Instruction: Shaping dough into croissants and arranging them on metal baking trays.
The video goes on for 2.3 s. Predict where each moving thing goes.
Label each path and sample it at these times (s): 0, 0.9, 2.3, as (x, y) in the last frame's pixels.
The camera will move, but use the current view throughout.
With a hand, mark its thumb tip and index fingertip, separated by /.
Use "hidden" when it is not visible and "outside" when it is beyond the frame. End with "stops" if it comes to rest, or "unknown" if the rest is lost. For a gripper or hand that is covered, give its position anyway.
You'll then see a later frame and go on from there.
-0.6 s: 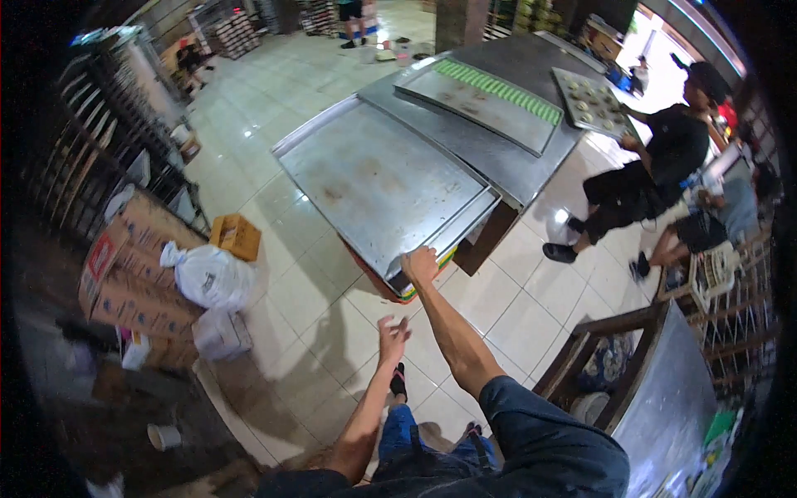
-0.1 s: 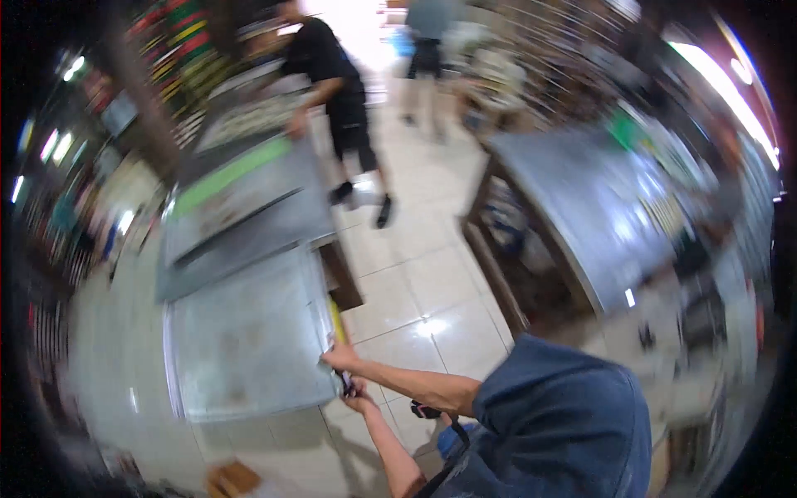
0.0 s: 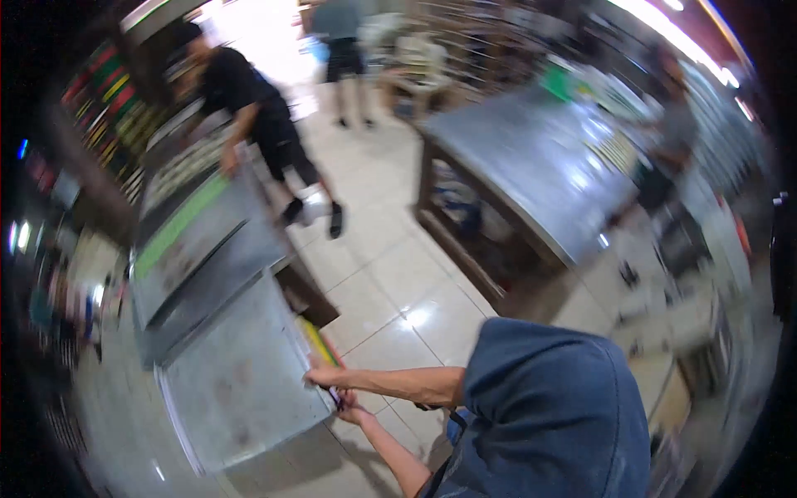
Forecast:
empty metal baking tray: (243, 377) (380, 319) (544, 190)
left hand: (329, 403)/(335, 392) (333, 463)/(323, 439) (547, 246)/(539, 254)
right hand: (308, 383)/(308, 363) (509, 326)/(486, 310) (598, 195)/(597, 188)

